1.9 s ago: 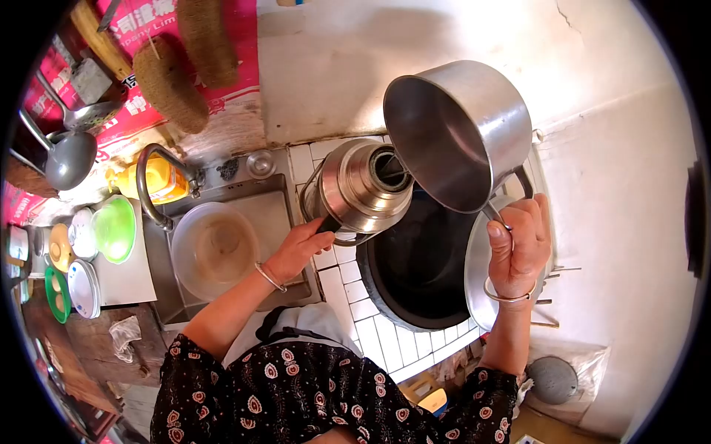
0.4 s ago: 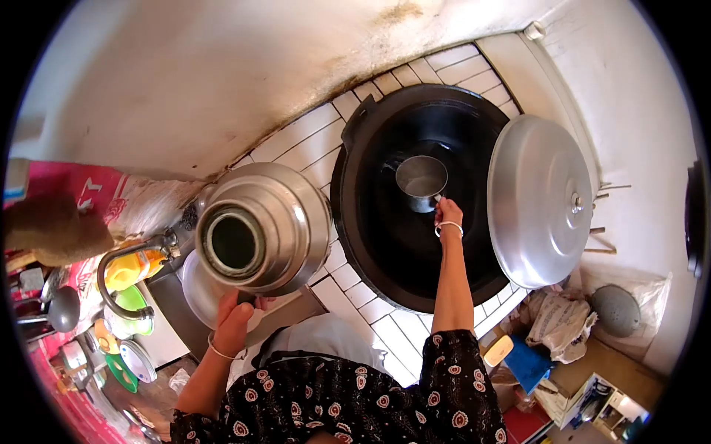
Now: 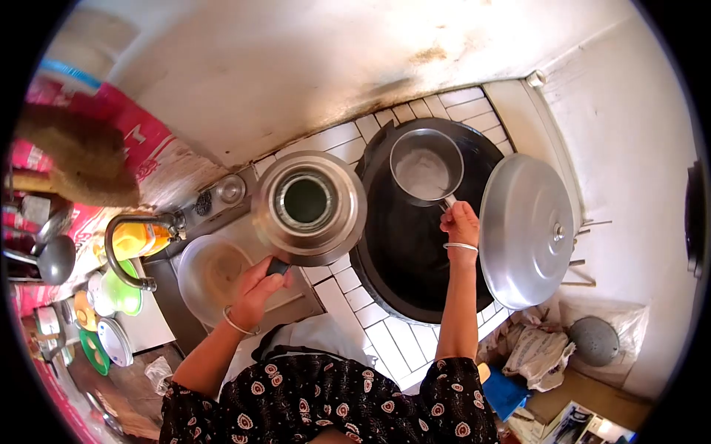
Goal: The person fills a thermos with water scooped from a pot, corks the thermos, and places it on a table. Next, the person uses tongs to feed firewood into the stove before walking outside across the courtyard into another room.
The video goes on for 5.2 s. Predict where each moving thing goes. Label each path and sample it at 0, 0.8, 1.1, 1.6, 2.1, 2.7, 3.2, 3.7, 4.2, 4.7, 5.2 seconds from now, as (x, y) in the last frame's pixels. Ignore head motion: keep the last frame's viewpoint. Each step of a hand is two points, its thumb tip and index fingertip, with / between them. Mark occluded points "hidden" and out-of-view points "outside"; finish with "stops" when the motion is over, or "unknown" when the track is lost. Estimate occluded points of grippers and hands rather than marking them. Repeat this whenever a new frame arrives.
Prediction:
stainless steel thermos: (309, 209) (298, 215) (295, 217) (290, 219) (293, 218) (292, 218) (293, 219) (292, 220) (292, 219) (306, 215) (301, 211)
metal water scoop with handle: (427, 166) (413, 139) (391, 145) (376, 147) (380, 135) (387, 122) (382, 111) (367, 111) (311, 150) (440, 145) (453, 247)
left hand: (278, 277)/(287, 273) (277, 277)/(281, 282) (276, 279)/(280, 283) (275, 280)/(278, 285) (275, 279)/(279, 284) (275, 278)/(281, 283) (275, 279)/(281, 284) (275, 280)/(279, 284) (275, 280)/(285, 280) (278, 275)/(286, 279) (279, 275)/(289, 270)
right hand: (459, 201)/(452, 209) (511, 216)/(497, 215) (503, 225)/(492, 222) (494, 225)/(488, 227) (513, 225)/(506, 237) (528, 229)/(521, 242) (528, 244)/(532, 256) (496, 277)/(517, 274) (400, 314)/(445, 307) (490, 210)/(482, 219) (447, 254)/(452, 255)

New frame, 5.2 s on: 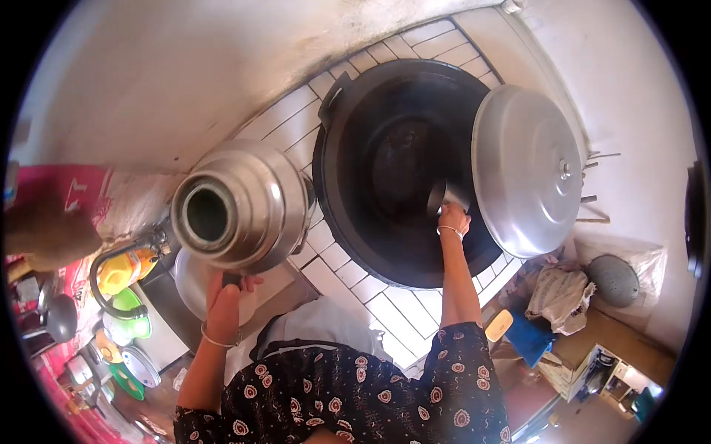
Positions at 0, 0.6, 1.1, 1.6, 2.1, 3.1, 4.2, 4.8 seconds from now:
stainless steel thermos: (242, 208) (239, 213) (252, 205) (234, 216) (226, 220) (222, 227) stops
metal water scoop with handle: (448, 199) (409, 154) (382, 116) (340, 83) (230, 118) (170, 140) (73, 137) (42, 193)
left hand: (232, 284)/(246, 274) (231, 289)/(245, 282) (233, 287)/(246, 280) (228, 292)/(241, 289) stops
right hand: (442, 207)/(448, 208) (421, 167)/(423, 175) (424, 149)/(419, 156) (463, 146)/(451, 156) (442, 232)/(430, 220) (361, 330)/(405, 315) outside outside

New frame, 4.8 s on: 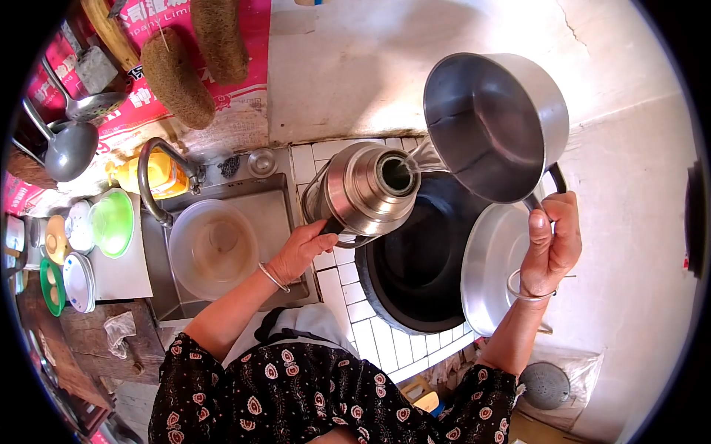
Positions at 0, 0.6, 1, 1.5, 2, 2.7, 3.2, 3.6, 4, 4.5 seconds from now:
stainless steel thermos: (364, 190) (366, 191) (365, 191) (343, 195) (354, 192) (369, 189) stops
metal water scoop with handle: (495, 127) (477, 146) (435, 242) (441, 251) (421, 201) (467, 154) (467, 148) (462, 147) (473, 141) (483, 135)
right hand: (534, 208)/(539, 218) (520, 213)/(517, 221) (445, 250)/(445, 254) (434, 257)/(437, 259) (434, 222)/(430, 226) (510, 200)/(501, 204) (527, 200)/(518, 207) (524, 199)/(517, 211) (535, 196)/(529, 211) (545, 195)/(541, 213)

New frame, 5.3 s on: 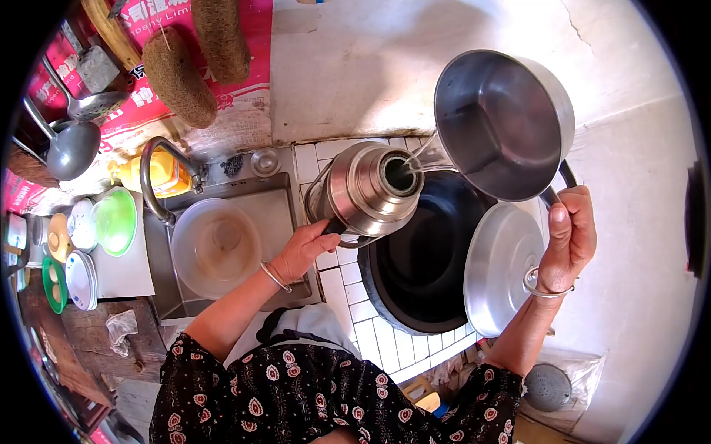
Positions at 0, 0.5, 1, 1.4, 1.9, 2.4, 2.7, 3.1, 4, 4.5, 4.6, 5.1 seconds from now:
stainless steel thermos: (368, 190) (368, 190) (364, 192) (356, 191) (350, 193) (357, 195) (364, 191) stops
metal water scoop with handle: (502, 125) (492, 128) (483, 158) (437, 256) (442, 237) (431, 192) (461, 167) (476, 151) (469, 145) (483, 138) (484, 138) (487, 149)
right hand: (556, 203)/(554, 213) (529, 219)/(539, 222) (523, 207)/(513, 215) (439, 260)/(440, 265) (434, 245)/(435, 249) (446, 217)/(441, 223) (491, 205)/(485, 209) (531, 198)/(521, 199) (532, 194)/(530, 211) (550, 192)/(544, 208) (550, 193)/(544, 208) (550, 199)/(538, 204)

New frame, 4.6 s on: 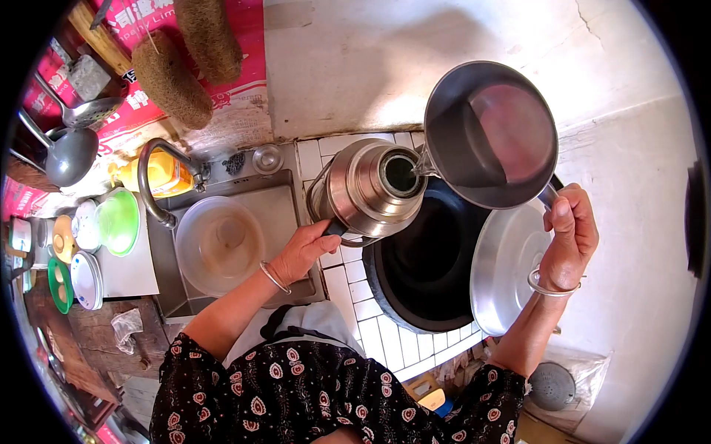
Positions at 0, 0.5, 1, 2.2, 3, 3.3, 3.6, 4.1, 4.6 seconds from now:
stainless steel thermos: (370, 190) (369, 189) (360, 187) (349, 180) (373, 193) (377, 197) (373, 197) stops
metal water scoop with handle: (491, 135) (494, 146) (468, 234) (450, 358) (443, 355) stops
round brown cork stopper: (146, 363) (146, 363) (146, 363) (146, 363) (146, 363) (146, 363) (146, 363) (146, 363) (157, 340)
left hand: (337, 238)/(332, 246) (337, 239)/(333, 246) (338, 237)/(340, 242) (344, 231)/(338, 246) (345, 243)/(326, 268) (343, 249)/(328, 247) (317, 270)/(304, 251) (142, 341)/(138, 339) (159, 337)/(157, 333)
right hand: (561, 198)/(554, 213) (560, 203)/(547, 207) (475, 250)/(479, 254) (440, 381)/(433, 382) (390, 346)/(387, 346) (356, 280)/(354, 272) (338, 268)/(344, 251) (337, 262)/(341, 248) (348, 270)/(345, 261)

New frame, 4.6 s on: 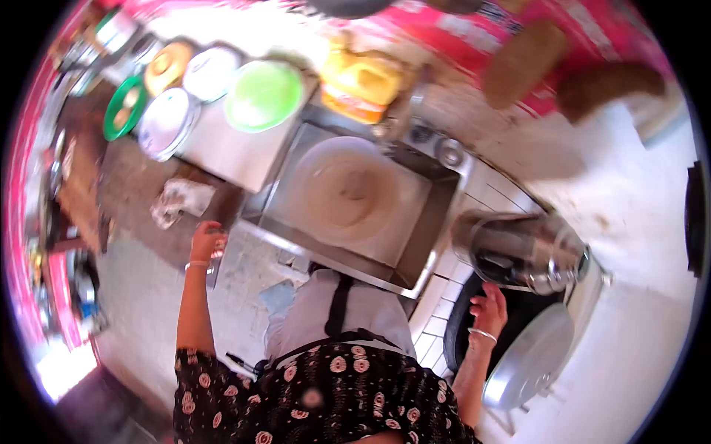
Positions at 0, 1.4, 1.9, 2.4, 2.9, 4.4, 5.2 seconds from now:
stainless steel thermos: (520, 251) (520, 251) (518, 237) (508, 256) (480, 321) outside outside
round brown cork stopper: (217, 236) (582, 260) stops
left hand: (223, 236)/(221, 230) (592, 273)/(601, 258) (521, 277)/(508, 283) (502, 284)/(493, 290) (469, 338)/(459, 336) outside outside
right hand: (491, 294)/(489, 285) (502, 328)/(500, 320) (577, 272)/(564, 249) (574, 297)/(559, 269) (535, 387)/(531, 355) outside outside

